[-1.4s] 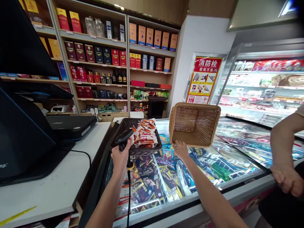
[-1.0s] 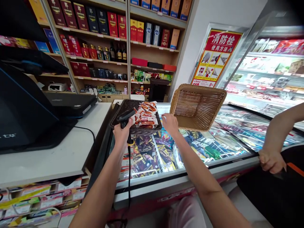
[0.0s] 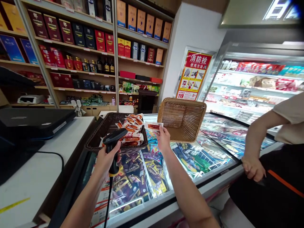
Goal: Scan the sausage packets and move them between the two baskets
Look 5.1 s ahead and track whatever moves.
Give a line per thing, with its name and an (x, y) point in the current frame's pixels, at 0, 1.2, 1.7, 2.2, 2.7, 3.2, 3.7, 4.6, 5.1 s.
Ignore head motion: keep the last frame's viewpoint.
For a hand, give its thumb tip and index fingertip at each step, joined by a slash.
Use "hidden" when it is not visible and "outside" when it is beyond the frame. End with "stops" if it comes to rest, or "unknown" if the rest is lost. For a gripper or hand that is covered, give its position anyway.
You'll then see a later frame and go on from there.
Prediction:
black handheld barcode scanner: (113, 140) (122, 143) (124, 142) (127, 142) (122, 139) (108, 139) (108, 140) (113, 139) (120, 140)
red and white sausage packet: (154, 127) (150, 132) (149, 133) (149, 133) (171, 120) (167, 133) (163, 133) stops
red and white sausage packet: hidden hidden hidden hidden hidden hidden (130, 135) (139, 131) (144, 131)
left hand: (124, 141)/(118, 148) (130, 146)/(123, 156) (133, 149)/(124, 157) (135, 151)/(126, 155) (132, 147)/(124, 156) (121, 141)/(114, 147) (120, 141)/(113, 147) (124, 142)/(118, 153) (128, 146)/(120, 157)
right hand: (160, 125)/(158, 127) (146, 131)/(150, 130) (145, 133)/(148, 130) (146, 133)/(149, 130) (172, 121)/(171, 121) (165, 130)/(167, 128) (132, 137)/(134, 132) (145, 131)/(144, 130) (146, 132)/(144, 132)

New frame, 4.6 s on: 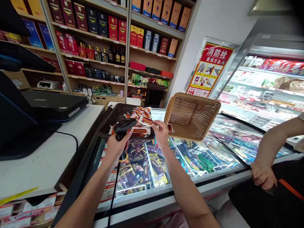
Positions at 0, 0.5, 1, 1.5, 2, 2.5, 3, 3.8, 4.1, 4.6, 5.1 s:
black handheld barcode scanner: (123, 128) (128, 129) (130, 131) (128, 129) (121, 128) (122, 128) (127, 129) stops
red and white sausage packet: (149, 122) (154, 122) (155, 123) (177, 127) (174, 128) (174, 128) (174, 128) (174, 128) (174, 128) (174, 128) hidden
red and white sausage packet: hidden hidden hidden hidden (143, 129) (151, 121) (151, 119) (152, 120) (151, 119) (152, 119) (166, 114)
left hand: (132, 132)/(126, 141) (136, 135)/(128, 145) (137, 136)/(129, 145) (137, 134)/(129, 143) (131, 132)/(124, 139) (132, 132)/(125, 139) (135, 134)/(127, 144) stops
right hand: (153, 124)/(152, 123) (154, 125)/(152, 124) (154, 124)/(153, 124) (178, 124)/(177, 121) (143, 129)/(147, 131) (153, 123)/(156, 126) (154, 123)/(158, 127) (153, 124)/(157, 127) (153, 124)/(157, 127) (153, 123)/(156, 127) (168, 120)/(169, 125)

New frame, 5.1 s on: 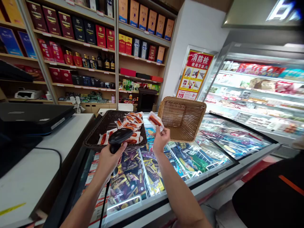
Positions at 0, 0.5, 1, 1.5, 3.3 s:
black handheld barcode scanner: (119, 137) (107, 138) (104, 137) (112, 138) (117, 138)
red and white sausage packet: (156, 121) (166, 132) (168, 140) (168, 140) hidden
red and white sausage packet: hidden hidden (137, 129) (147, 132) (174, 132)
left hand: (128, 144)/(119, 155) (118, 139)/(111, 147) (114, 139)/(109, 146) (120, 142)/(115, 149) (125, 143)/(117, 152)
right hand: (159, 126)/(161, 131) (165, 130)/(169, 127) (128, 137)/(132, 133) (145, 133)/(150, 129) (172, 134)/(175, 130)

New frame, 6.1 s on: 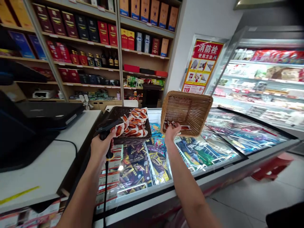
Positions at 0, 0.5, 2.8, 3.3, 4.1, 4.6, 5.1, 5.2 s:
black handheld barcode scanner: (107, 129) (95, 129) (127, 132) (106, 131) (105, 129) (119, 132) (123, 131) (124, 132)
red and white sausage packet: hidden (119, 129) (172, 121) (175, 128) hidden hidden hidden hidden
red and white sausage packet: hidden hidden hidden hidden (130, 121) (147, 125) stops
left hand: (116, 131)/(110, 137) (105, 129)/(102, 137) (134, 138)/(126, 146) (116, 131)/(111, 138) (112, 132)/(110, 136) (126, 135)/(120, 143) (130, 136)/(123, 144) (132, 137)/(124, 145)
right hand: (170, 124)/(173, 122) (114, 133)/(121, 133) (172, 127)/(172, 127) (171, 126)/(174, 123) (132, 123)/(131, 123) (155, 126)/(155, 129) stops

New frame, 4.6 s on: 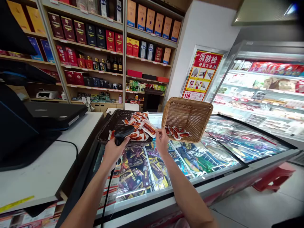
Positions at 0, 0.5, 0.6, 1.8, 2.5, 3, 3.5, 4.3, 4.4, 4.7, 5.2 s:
black handheld barcode scanner: (123, 134) (126, 134) (127, 135) (130, 137) (109, 130) (106, 131) (111, 131) (132, 136) (134, 136) (132, 134) (95, 129)
red and white sausage packet: (149, 128) (150, 129) (150, 130) (150, 129) (175, 129) hidden hidden hidden hidden hidden hidden
red and white sausage packet: hidden hidden hidden hidden hidden (132, 127) (140, 126) (152, 129) (155, 129) (176, 132) hidden
left hand: (129, 138)/(123, 145) (133, 139)/(126, 146) (134, 140)/(126, 147) (137, 142)/(128, 151) (117, 132)/(111, 139) (112, 133)/(110, 139) (119, 134)/(116, 139) (140, 142)/(131, 151) (140, 142)/(132, 151) (138, 140)/(131, 151) (107, 129)/(102, 135)
right hand: (157, 130)/(157, 133) (158, 130)/(156, 133) (158, 131)/(156, 133) (158, 131)/(156, 133) (172, 129)/(174, 126) (125, 134)/(129, 131) (142, 129)/(139, 127) (156, 134)/(156, 132) (157, 133)/(156, 132) (177, 132)/(176, 130) (158, 129)/(158, 125)

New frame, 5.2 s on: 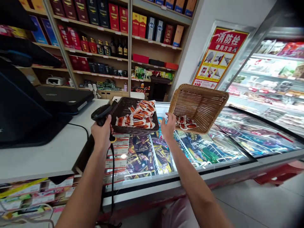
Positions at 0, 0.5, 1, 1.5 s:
black handheld barcode scanner: (102, 114) (109, 116) (115, 117) (136, 122)
red and white sausage packet: hidden (132, 111) (141, 108) (161, 116)
left hand: (113, 115)/(108, 121) (116, 118)/(116, 123) (122, 119)/(121, 124) (141, 128)/(134, 134)
right hand: (164, 117)/(164, 113) (129, 120)/(131, 117) (141, 112)/(141, 107) (161, 120)/(162, 116)

